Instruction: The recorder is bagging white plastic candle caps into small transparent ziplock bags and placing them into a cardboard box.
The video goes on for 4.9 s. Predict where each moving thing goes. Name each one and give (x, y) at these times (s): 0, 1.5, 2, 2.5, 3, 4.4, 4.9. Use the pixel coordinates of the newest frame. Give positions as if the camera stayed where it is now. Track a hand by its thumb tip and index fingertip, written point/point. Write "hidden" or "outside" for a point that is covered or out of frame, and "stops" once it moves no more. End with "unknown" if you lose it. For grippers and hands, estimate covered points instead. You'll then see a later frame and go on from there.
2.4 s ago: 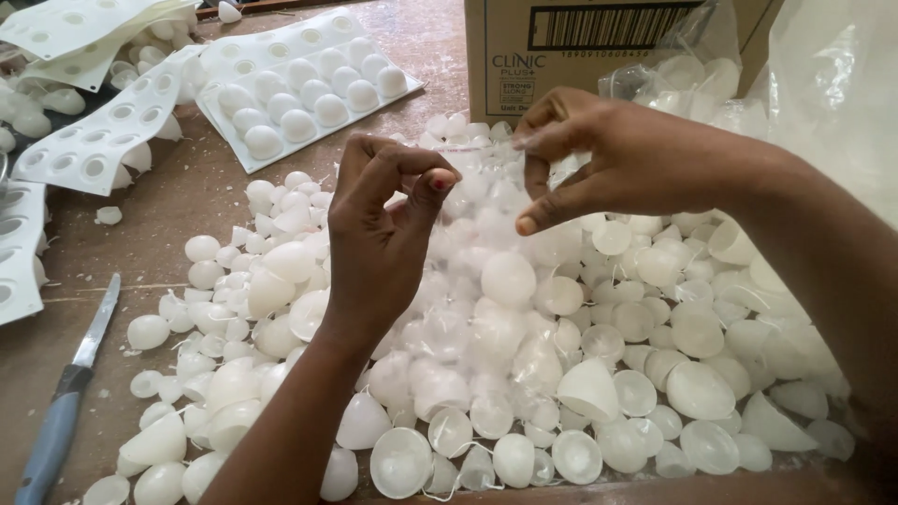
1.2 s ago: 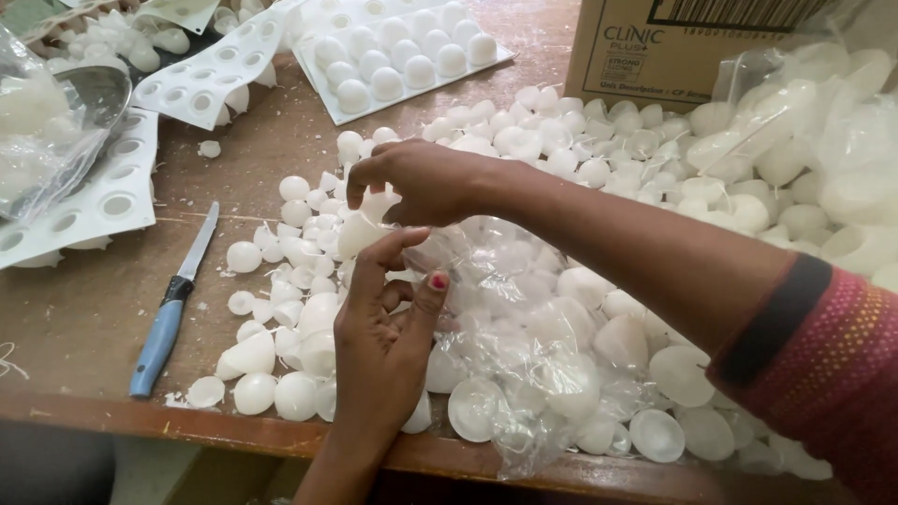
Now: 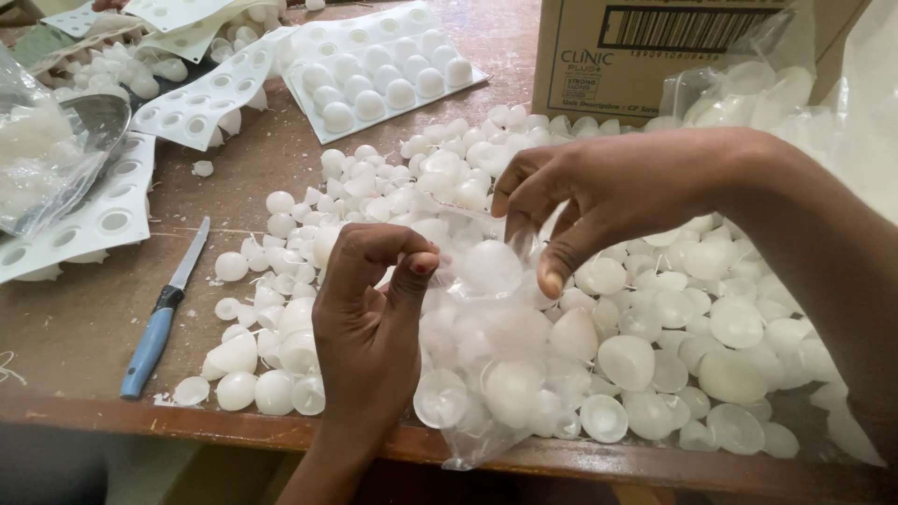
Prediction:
clear ziplock bag of white caps: (484, 337) (542, 182) (550, 178) (567, 200) (563, 194) (560, 233) (562, 235)
left hand: (433, 256)/(424, 252) (474, 155)/(489, 157) (534, 201)/(500, 162) (509, 197)/(515, 192) (527, 145)/(523, 168) (487, 174)/(504, 181) (517, 141)/(520, 150)
right hand: (537, 278)/(517, 238) (577, 206)/(528, 184) (573, 187)/(542, 172) (585, 149)/(557, 150) (595, 135)/(568, 137) (585, 139)/(573, 149) (581, 158)/(569, 153)

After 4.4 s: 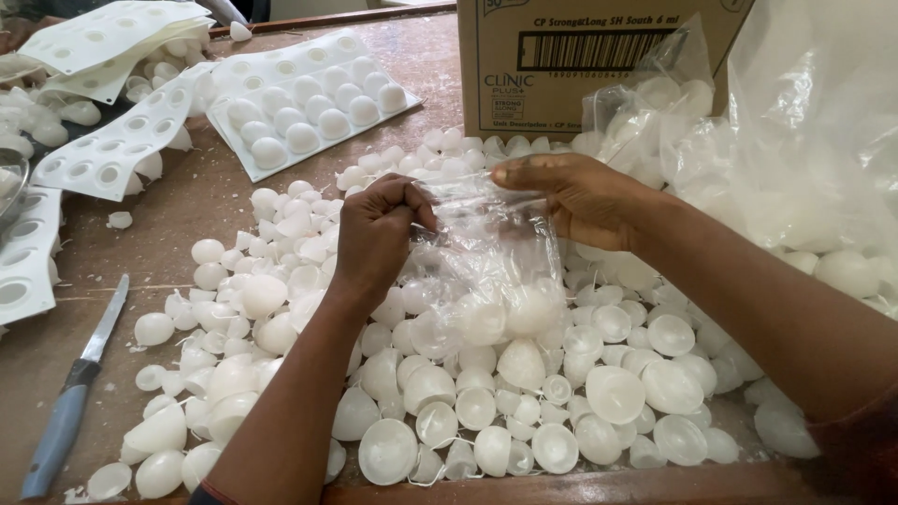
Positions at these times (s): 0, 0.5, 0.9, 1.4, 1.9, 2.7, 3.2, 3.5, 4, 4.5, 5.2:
clear ziplock bag of white caps: (488, 267) (489, 269) (487, 274) (483, 259) (478, 248) (485, 248) (475, 241) (479, 244) (488, 238) (473, 238) (466, 214)
left hand: (410, 213)/(426, 219) (432, 182)/(439, 187) (447, 192)/(450, 185) (431, 186)/(434, 177) (427, 181)/(429, 172) (447, 208)/(453, 188) (429, 205)/(439, 191) (425, 213)/(445, 197) (462, 282)/(468, 240) (452, 258)/(449, 225) (472, 261)/(464, 171)
right hand: (499, 174)/(492, 182) (497, 193)/(489, 186) (481, 191)/(485, 191) (506, 186)/(506, 181) (510, 187)/(506, 185) (515, 186)/(506, 184) (508, 203)/(494, 195) (520, 205)/(501, 199) (533, 185)/(514, 194) (485, 274)/(455, 208) (493, 214)/(491, 217)

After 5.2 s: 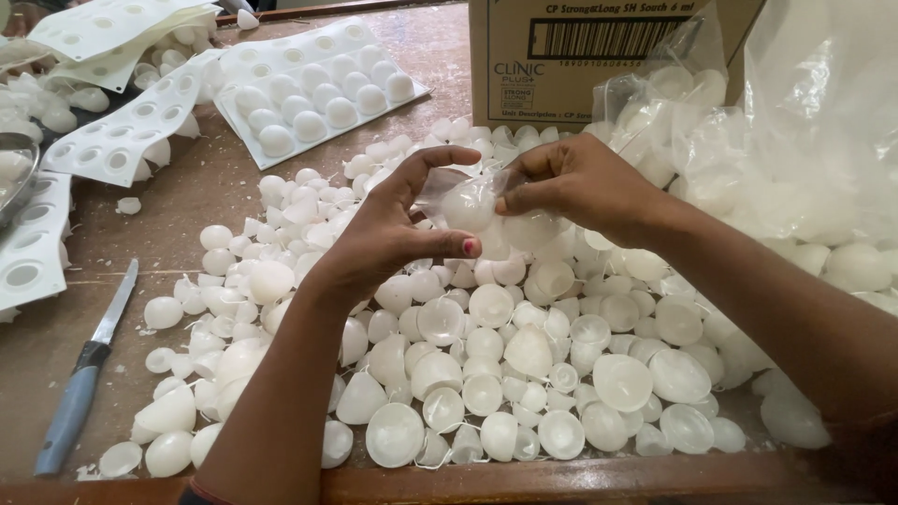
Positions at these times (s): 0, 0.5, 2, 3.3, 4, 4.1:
clear ziplock bag of white caps: (477, 208) (467, 205) outside outside hidden hidden
left hand: (483, 254)/(476, 163) (434, 166)/(437, 171) outside/(72, 493) outside outside outside
right hand: (504, 208)/(502, 211) (488, 209)/(477, 169) (332, 413)/(276, 371) (223, 492)/outside outside outside

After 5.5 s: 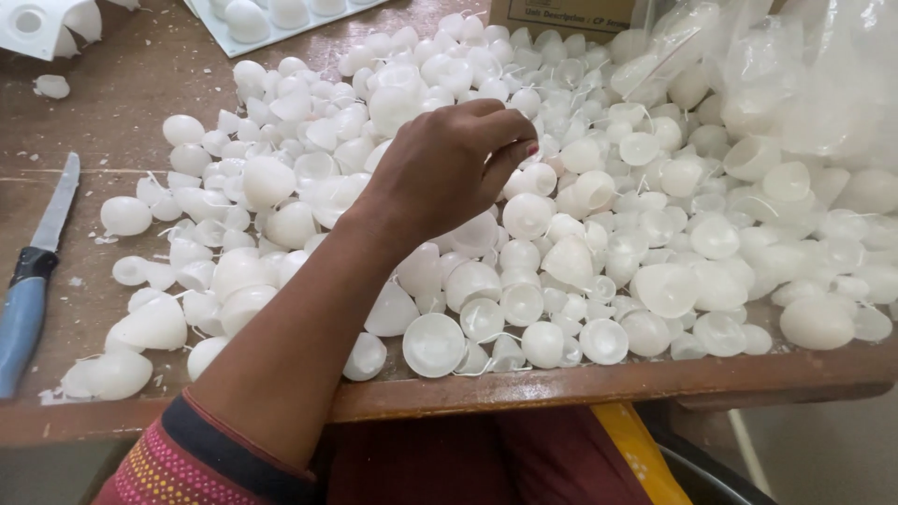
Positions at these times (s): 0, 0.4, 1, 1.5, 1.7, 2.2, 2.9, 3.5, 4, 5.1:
clear ziplock bag: hidden hidden hidden (641, 322) (520, 162) (494, 102) (555, 104) (502, 91) (515, 166) (519, 72)
left hand: (530, 145)/(522, 146) (518, 141)/(512, 143) (523, 145)/(518, 145) (536, 131)/(537, 138) (432, 17)/(522, 61) (476, 78)/(465, 61) (519, 113)/(499, 111) (436, 45)/(428, 72) (463, 54)/(474, 86) (426, 45)/(397, 34)

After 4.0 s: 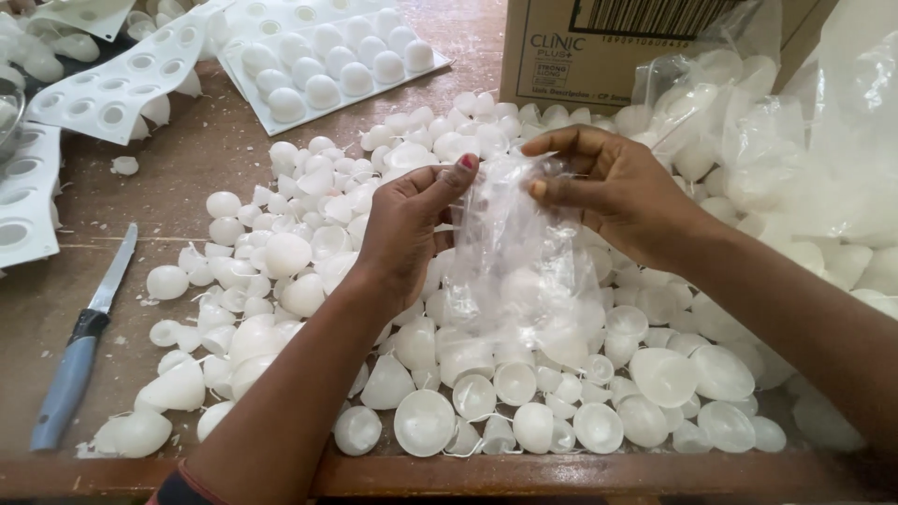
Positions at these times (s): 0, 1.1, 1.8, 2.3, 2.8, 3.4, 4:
clear ziplock bag: (519, 260) (523, 167) (493, 216) (515, 228) (501, 202) (504, 151) (511, 195)
left hand: (463, 160)/(477, 184) (429, 151)/(405, 137) (394, 114)/(428, 129) (413, 139)/(419, 157) (414, 144)/(398, 135) (401, 148)/(398, 140) (414, 142)/(427, 156)
right hand: (547, 176)/(536, 147) (584, 149)/(582, 122) (556, 189)/(541, 190) (567, 192)/(552, 174) (571, 170)/(568, 138) (582, 159)/(582, 154) (597, 120)/(579, 139)

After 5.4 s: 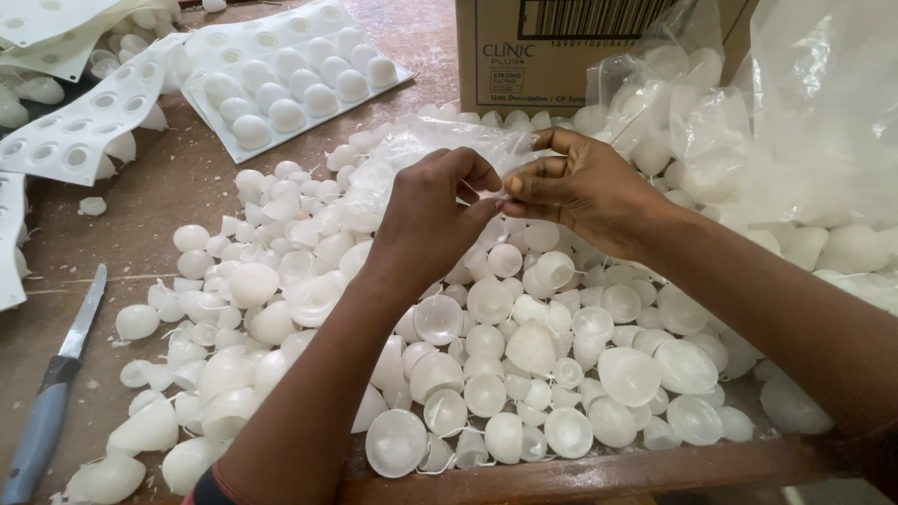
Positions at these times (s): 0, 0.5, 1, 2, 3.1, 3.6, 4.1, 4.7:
clear ziplock bag: (435, 157) (467, 167) (471, 163) (481, 163) (489, 179) (488, 170) (472, 183) (474, 186)
white plastic candle cap: (490, 299) (490, 299) (490, 299) (473, 237) (479, 199) hidden hidden hidden
white plastic candle cap: (438, 318) (438, 318) (438, 318) (438, 318) (432, 313) (464, 249) (477, 186) hidden
left hand: (494, 202)/(485, 187) (447, 172)/(454, 169) (429, 186)/(448, 137) (451, 221)/(478, 138) (434, 212)/(486, 132) (448, 203)/(476, 133) (449, 227)/(492, 138) (446, 215)/(490, 133)
right hand: (516, 176)/(518, 147) (512, 187)/(520, 164) (517, 193)/(525, 165) (488, 282)/(479, 233) (492, 308)/(412, 334) (463, 299)/(440, 298) (485, 208)/(474, 199) (516, 212)/(499, 213)

